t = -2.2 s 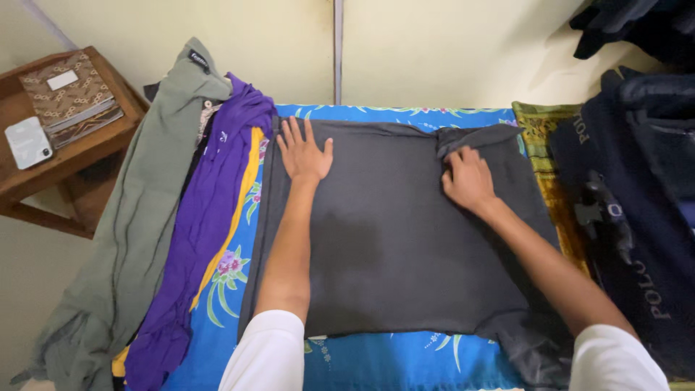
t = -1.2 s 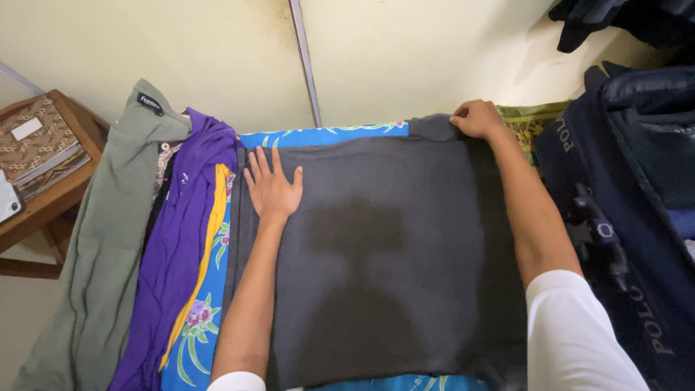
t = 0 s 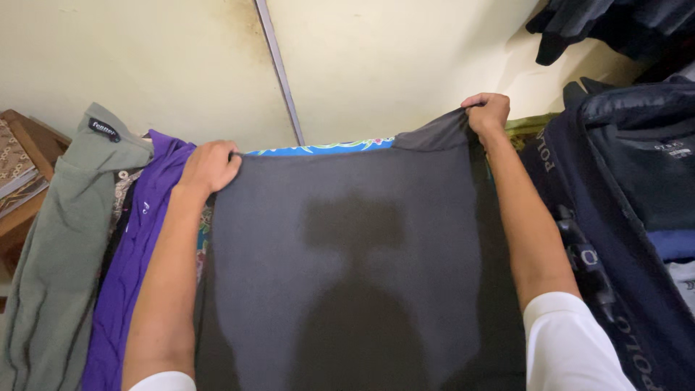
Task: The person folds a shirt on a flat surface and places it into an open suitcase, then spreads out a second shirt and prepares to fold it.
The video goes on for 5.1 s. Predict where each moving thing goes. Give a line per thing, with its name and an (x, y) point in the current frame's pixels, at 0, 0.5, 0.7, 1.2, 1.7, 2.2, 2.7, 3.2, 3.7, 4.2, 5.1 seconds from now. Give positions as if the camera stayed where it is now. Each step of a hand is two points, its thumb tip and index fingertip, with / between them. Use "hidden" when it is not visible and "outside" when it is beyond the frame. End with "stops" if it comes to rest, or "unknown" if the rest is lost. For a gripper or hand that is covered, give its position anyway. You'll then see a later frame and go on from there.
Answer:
dark gray t-shirt: (353, 266) (361, 268) (361, 272) (371, 279) (376, 280) (383, 291) (375, 304) (364, 284) (355, 286) (347, 278) (367, 291)
left hand: (238, 161)/(235, 156) (251, 160)/(245, 152) (272, 202)/(263, 183) (238, 297)/(216, 280) (230, 354)/(202, 357) (210, 390)/outside outside (283, 343)/(256, 329) (481, 241)/(475, 221) (511, 200)/(508, 198) (514, 286)/(522, 263)
right hand: (467, 113)/(464, 106) (456, 129)/(449, 121) (437, 167)/(431, 162) (503, 285)/(500, 272) (535, 333)/(561, 319) (546, 355)/(570, 346) (548, 372)/(575, 347) (556, 359)/(572, 343) (548, 300)/(555, 282) (550, 295)/(551, 282) (566, 342)/(575, 331)

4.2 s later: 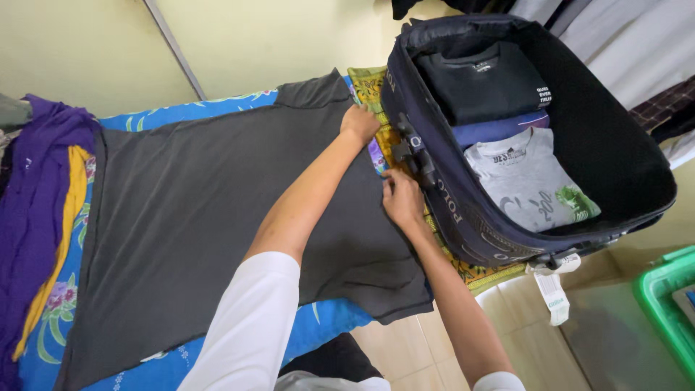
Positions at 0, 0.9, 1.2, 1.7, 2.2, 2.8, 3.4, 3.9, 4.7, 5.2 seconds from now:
dark gray t-shirt: (241, 212) (246, 208) (244, 211) (245, 220) (236, 232) (254, 213) (250, 229) (241, 217) stops
left hand: (369, 129)/(369, 129) (358, 180)/(359, 160) (339, 236)/(335, 224) (359, 326)/(355, 305) (372, 321)/(366, 313) (281, 336)/(283, 325) (91, 364)/(62, 360) (77, 364)/(68, 344) (106, 328)/(78, 295) (107, 326)/(78, 293)
right hand: (385, 184)/(385, 174) (392, 210)/(399, 202) (399, 237)/(406, 224) (399, 272)/(400, 250) (405, 263)/(400, 254) (412, 263)/(414, 254) (410, 249)/(401, 234) (408, 245)/(406, 237) (205, 273)/(205, 231) (315, 209)/(324, 175)

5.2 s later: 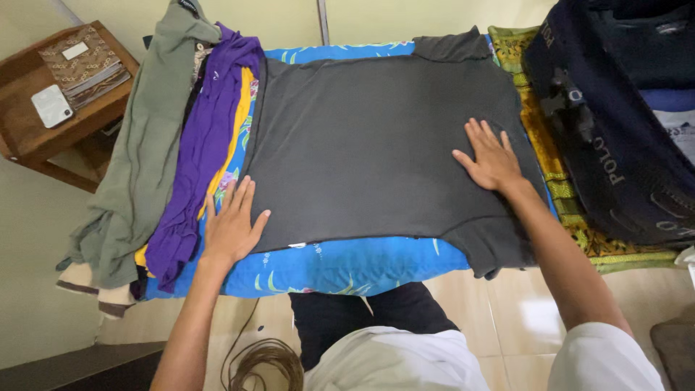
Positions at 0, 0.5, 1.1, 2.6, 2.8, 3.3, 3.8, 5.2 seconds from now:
dark gray t-shirt: (391, 150) (391, 150) (391, 150) (378, 132) (383, 131) (391, 135) (389, 142) (389, 142)
left hand: (266, 213)/(248, 180) (313, 164)/(288, 149) (491, 146)/(478, 119) (271, 82)/(272, 79) (273, 72)/(274, 63) (276, 55)/(274, 57) (286, 47)/(283, 44) (297, 94)/(280, 69)
right hand: (454, 154)/(467, 123) (471, 151)/(494, 119) (478, 151)/(493, 119) (440, 99)/(458, 91) (414, 84)/(427, 73) (410, 79)/(421, 69) (412, 80)/(423, 68) (333, 116)/(336, 91)

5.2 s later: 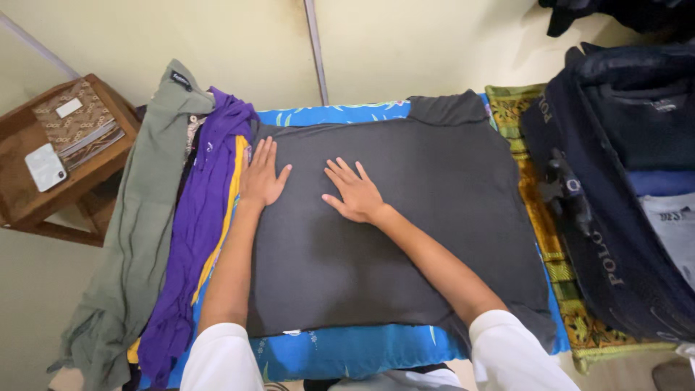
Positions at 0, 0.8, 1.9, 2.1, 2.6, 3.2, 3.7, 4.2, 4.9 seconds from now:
left hand: (289, 167)/(271, 142) (293, 166)/(276, 141) (337, 173)/(322, 149) (337, 172)/(323, 149) (337, 173)/(324, 150) (338, 173)/(324, 150) (338, 173)/(322, 150) (476, 247)/(460, 209) (321, 273)/(302, 237)
right hand: (326, 197)/(329, 168) (476, 185)/(488, 160) (508, 141)/(512, 132) (429, 163)/(433, 146) (473, 179)/(487, 152) (397, 216)/(401, 185) (476, 229)/(494, 197) (477, 230)/(495, 198) (470, 225)/(489, 194)

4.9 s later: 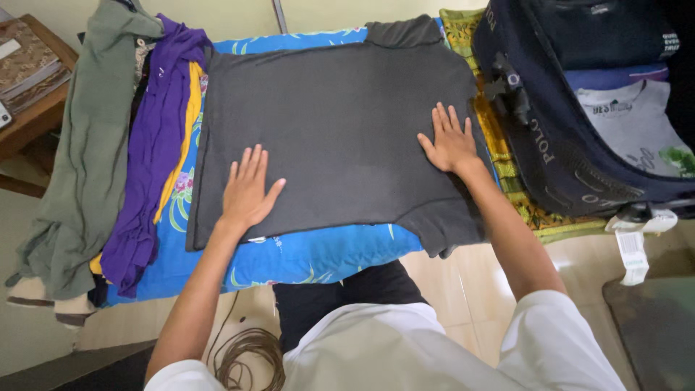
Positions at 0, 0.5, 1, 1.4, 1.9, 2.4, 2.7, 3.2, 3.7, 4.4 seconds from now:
left hand: (282, 182)/(262, 151) (271, 196)/(252, 163) (269, 198)/(250, 165) (267, 198)/(248, 167) (400, 181)/(386, 148) (420, 187)/(408, 155) (337, 196)/(320, 165) (241, 222)/(214, 201) (201, 242)/(185, 232) (331, 231)/(325, 224)
right hand: (420, 138)/(437, 110) (311, 191)/(309, 157) (382, 180)/(389, 145) (438, 176)/(464, 143) (436, 179)/(462, 146) (437, 176)/(460, 146) (436, 173)/(458, 142) (463, 173)/(471, 166) (489, 183)/(499, 181) (500, 208)/(512, 195)

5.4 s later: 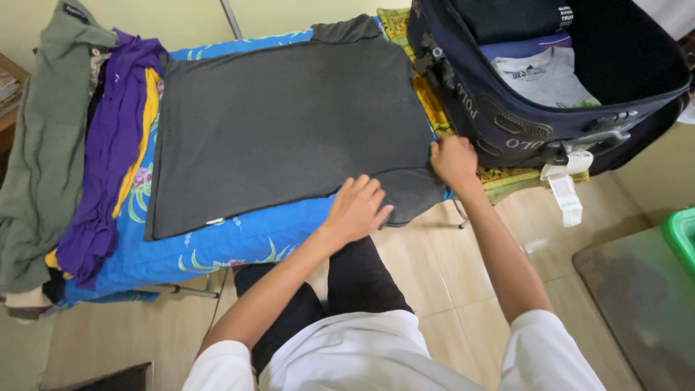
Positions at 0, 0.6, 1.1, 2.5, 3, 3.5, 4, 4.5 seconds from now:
left hand: (390, 209)/(379, 199) (422, 211)/(408, 202) (420, 214)/(411, 199) (380, 184)/(381, 158) (356, 167)/(350, 141) (224, 180)/(209, 153) (198, 159)/(179, 147) (212, 121)/(199, 99)
right hand: (432, 145)/(438, 142) (418, 117)/(431, 110) (435, 121)/(434, 109) (388, 174)/(389, 147) (394, 188)/(403, 154) (396, 189)/(402, 157) (385, 186)/(397, 162) (258, 133)/(257, 111)

